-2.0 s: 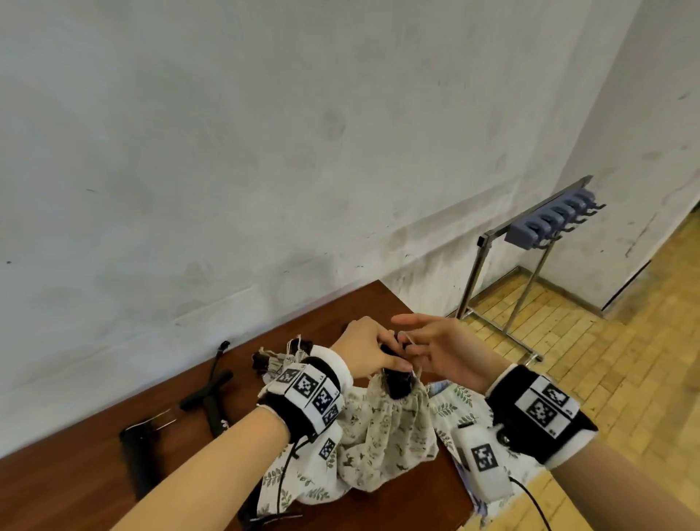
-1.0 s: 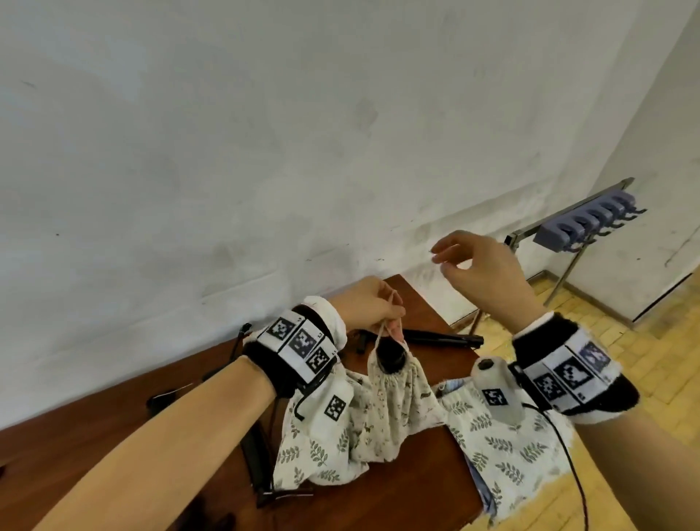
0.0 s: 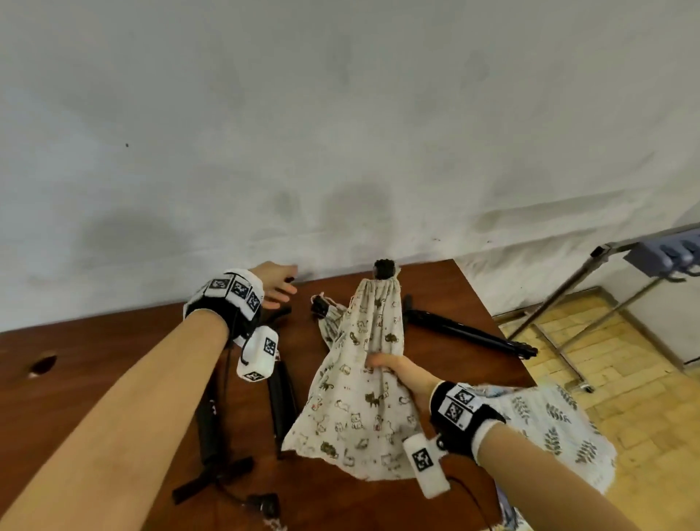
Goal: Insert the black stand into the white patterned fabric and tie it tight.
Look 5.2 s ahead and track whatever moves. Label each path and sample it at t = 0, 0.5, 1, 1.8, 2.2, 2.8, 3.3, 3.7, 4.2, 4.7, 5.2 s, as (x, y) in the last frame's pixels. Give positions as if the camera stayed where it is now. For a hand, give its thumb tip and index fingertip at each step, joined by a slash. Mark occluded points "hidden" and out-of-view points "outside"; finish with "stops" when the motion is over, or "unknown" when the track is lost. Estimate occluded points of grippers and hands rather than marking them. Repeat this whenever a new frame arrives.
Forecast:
white animal-print drawstring bag: (359, 389) (350, 398) (377, 395) (386, 402) stops
black stand with sleeved body: (384, 269) (362, 299) (372, 310) hidden hidden hidden hidden hidden hidden hidden hidden
black T-handled pump stand: (280, 389) (275, 370) (277, 352) (486, 272) (542, 306) (568, 341) (625, 370) (637, 408) (585, 434) (609, 364) (559, 416)
white leaf-print drawstring bag: (552, 432) (552, 432) (552, 432) (552, 432) (552, 432) (552, 432) (552, 432) (547, 449) (525, 441) (524, 358) (488, 395)
left hand: (298, 268)/(294, 281) (289, 362)/(262, 363) (290, 366)/(270, 357) (443, 306)/(447, 272) (511, 336)/(509, 301) (536, 377)/(521, 345) (487, 388)/(477, 396) (483, 412)/(476, 409) (451, 367)/(451, 368) (505, 291)/(509, 292) (462, 366)/(469, 373)
right hand: (362, 364)/(360, 361) (352, 368)/(363, 364) (401, 376)/(392, 369) (586, 274)/(583, 224) (604, 322)/(594, 311) (567, 318)/(590, 308) (616, 322)/(619, 312) (611, 357)/(611, 349) (561, 376)/(567, 362) (568, 323)/(542, 306) (509, 394)/(501, 396)

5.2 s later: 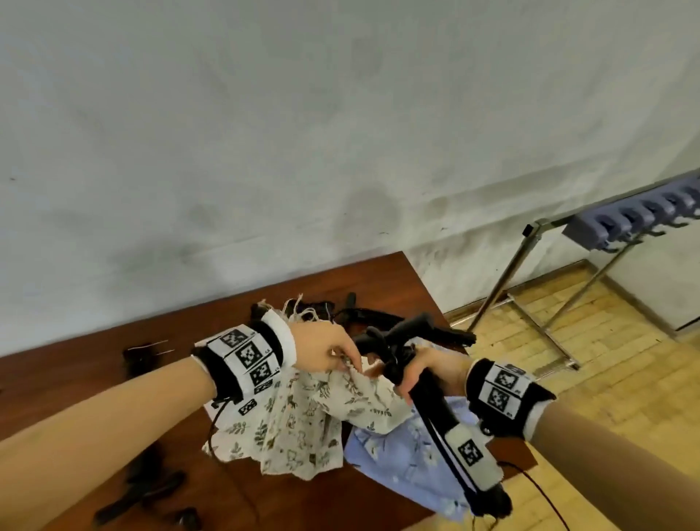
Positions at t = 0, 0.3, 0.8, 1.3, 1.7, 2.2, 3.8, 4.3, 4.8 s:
black T-handled pump stand: (435, 411) (427, 459) (391, 447) (370, 441) (378, 405) (419, 445) (358, 433) (397, 320) (397, 365)
white leaf-print drawstring bag: (361, 396) (337, 425) (326, 461) (298, 444) (331, 401) (318, 343) (401, 306) (373, 359) (343, 384)
left hand: (348, 367)/(361, 373) (321, 422)/(289, 431) (292, 438)/(290, 436) (274, 395)/(270, 405) (294, 378)/(317, 342) (281, 330)/(318, 279) (321, 295)/(344, 299) (353, 315)/(372, 321) (334, 308)/(319, 323)
right hand: (395, 392)/(389, 394) (394, 483)/(383, 468) (349, 456)/(349, 441) (334, 451)/(337, 450) (344, 403)/(332, 381) (380, 463)/(351, 448) (374, 305)/(353, 298) (405, 345)/(395, 343) (386, 353)/(376, 342)

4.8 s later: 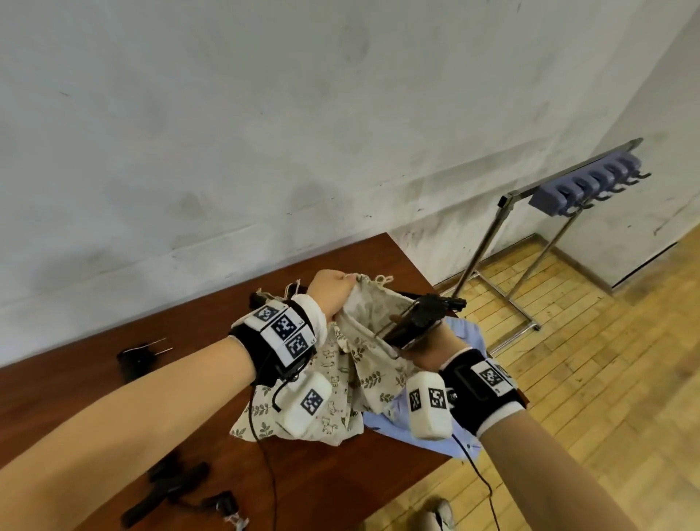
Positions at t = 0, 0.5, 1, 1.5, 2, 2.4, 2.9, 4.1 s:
black T-handled pump stand: (416, 323) (371, 301) (364, 306) (371, 300) (387, 305) (353, 319) (379, 299) (404, 322)
white leaf-print drawstring bag: (372, 345) (383, 377) (380, 368) (389, 360) (387, 362) (402, 374) (385, 359) (395, 371)
left hand: (355, 278)/(346, 291) (350, 308)/(350, 315) (379, 271)/(375, 271) (391, 291)/(379, 286) (406, 302)/(392, 295) (369, 317)/(358, 308) (392, 301)/(377, 303) (419, 275)/(421, 266)
right hand: (406, 313)/(392, 306) (353, 318)/(352, 303) (360, 329)/(358, 327) (410, 396)/(420, 392) (418, 343)/(438, 356) (394, 306)/(413, 320) (383, 284)/(416, 304) (382, 305)/(398, 307)

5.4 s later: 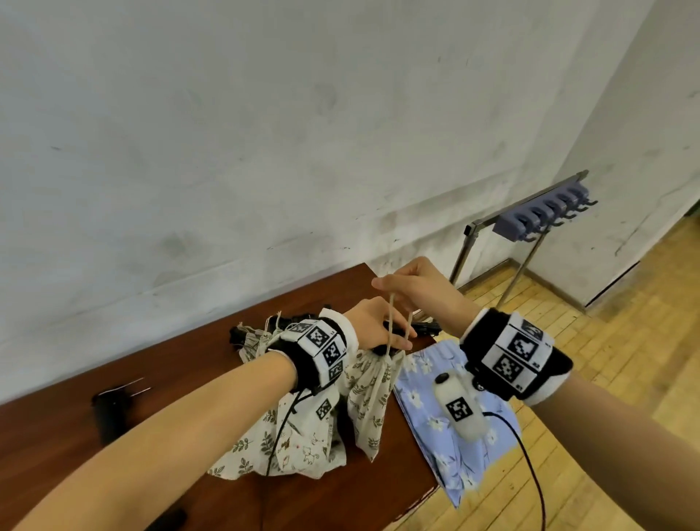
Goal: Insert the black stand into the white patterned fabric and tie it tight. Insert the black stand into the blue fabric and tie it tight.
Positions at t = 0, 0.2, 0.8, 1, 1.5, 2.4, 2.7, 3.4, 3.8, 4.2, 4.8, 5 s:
black T-handled pump stand: (385, 339) (388, 326) (383, 335) (383, 314) (357, 334) (367, 339) (367, 339) hidden hidden hidden hidden hidden
white leaf-print drawstring bag: (370, 394) (369, 387) (377, 387) (372, 395) (371, 434) (375, 444) (379, 437) (378, 430) stops
blue floral drawstring bag: (448, 422) (448, 422) (448, 422) (448, 422) (448, 422) (448, 361) (452, 340) (411, 277) (352, 274) (340, 285) (341, 277) (360, 290)
left hand: (411, 344)/(413, 335) (393, 313)/(401, 309) (386, 282)/(393, 268) (371, 259)/(374, 249) (339, 304)/(330, 313) (372, 367)/(374, 371) (371, 352)/(373, 359) (397, 263)/(390, 271) (338, 241)/(338, 258) (322, 275)/(339, 274) (318, 282)/(338, 282) (315, 306)/(324, 303)
right hand: (372, 283)/(409, 298) (381, 280)/(398, 295) (362, 388)/(362, 344) (356, 383)/(355, 367) (352, 396)/(353, 401) (415, 361)/(414, 357) (410, 353)/(417, 351) (402, 271)/(403, 259) (378, 271)/(373, 271) (379, 280)/(374, 290) (373, 345)/(373, 348) (400, 358)/(389, 328)

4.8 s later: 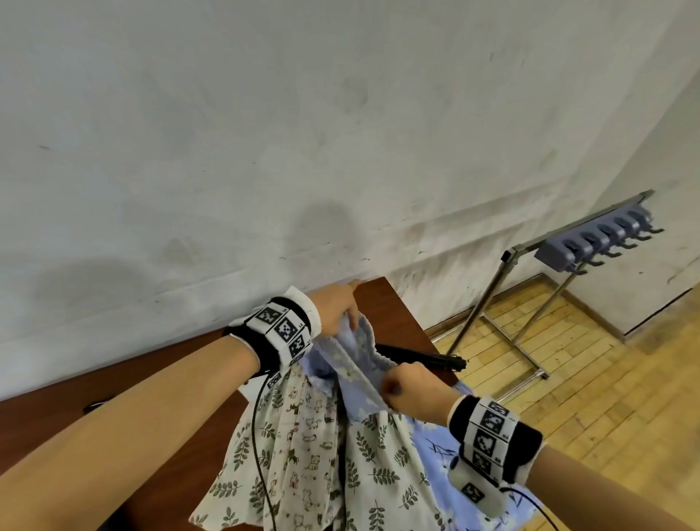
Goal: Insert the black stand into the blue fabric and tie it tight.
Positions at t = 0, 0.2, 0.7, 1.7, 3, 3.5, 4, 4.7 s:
black T-handled pump stand: (416, 357) (416, 357) (416, 357) (457, 313) (382, 356) (437, 335) (410, 450) (409, 485)
blue floral drawstring bag: (352, 367) (371, 378) (385, 381) (384, 367) (330, 425) (340, 440) (325, 417) (350, 399)
left hand: (329, 316)/(352, 315) (324, 343)/(334, 337) (338, 387)/(342, 364) (342, 338)/(359, 345) (363, 325)/(364, 319) (351, 373)/(346, 355) (332, 327)/(362, 326) (366, 366)/(375, 366)
right hand: (387, 396)/(387, 400) (417, 414)/(407, 373) (398, 367)/(397, 367) (434, 321)/(424, 305) (344, 308)/(347, 301) (413, 293)/(410, 288) (367, 434)/(367, 426) (348, 390)/(347, 395)

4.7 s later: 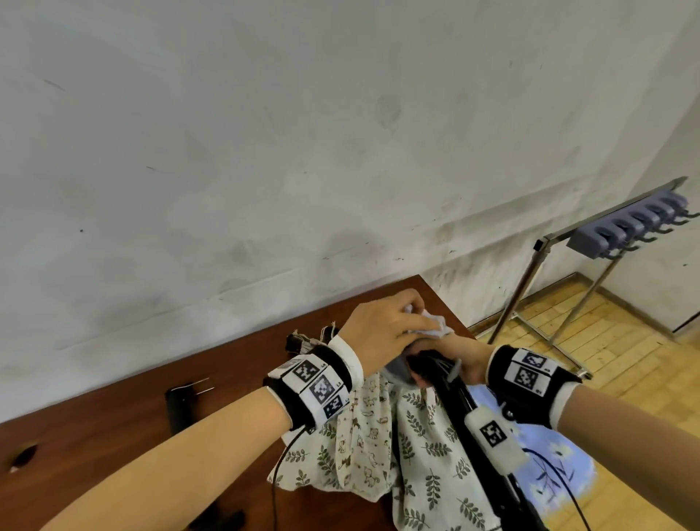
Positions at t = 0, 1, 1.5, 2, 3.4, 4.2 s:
black T-handled pump stand: (468, 427) hidden hidden (442, 325) (432, 318) (450, 318)
blue floral drawstring bag: (421, 334) (446, 325) (419, 348) (415, 374) (440, 365) (445, 373)
left hand: (424, 324)/(430, 327) (414, 337)/(413, 340) (397, 336)/(403, 334) (407, 382)/(411, 320) (432, 323)/(419, 321) (452, 344)/(438, 336)

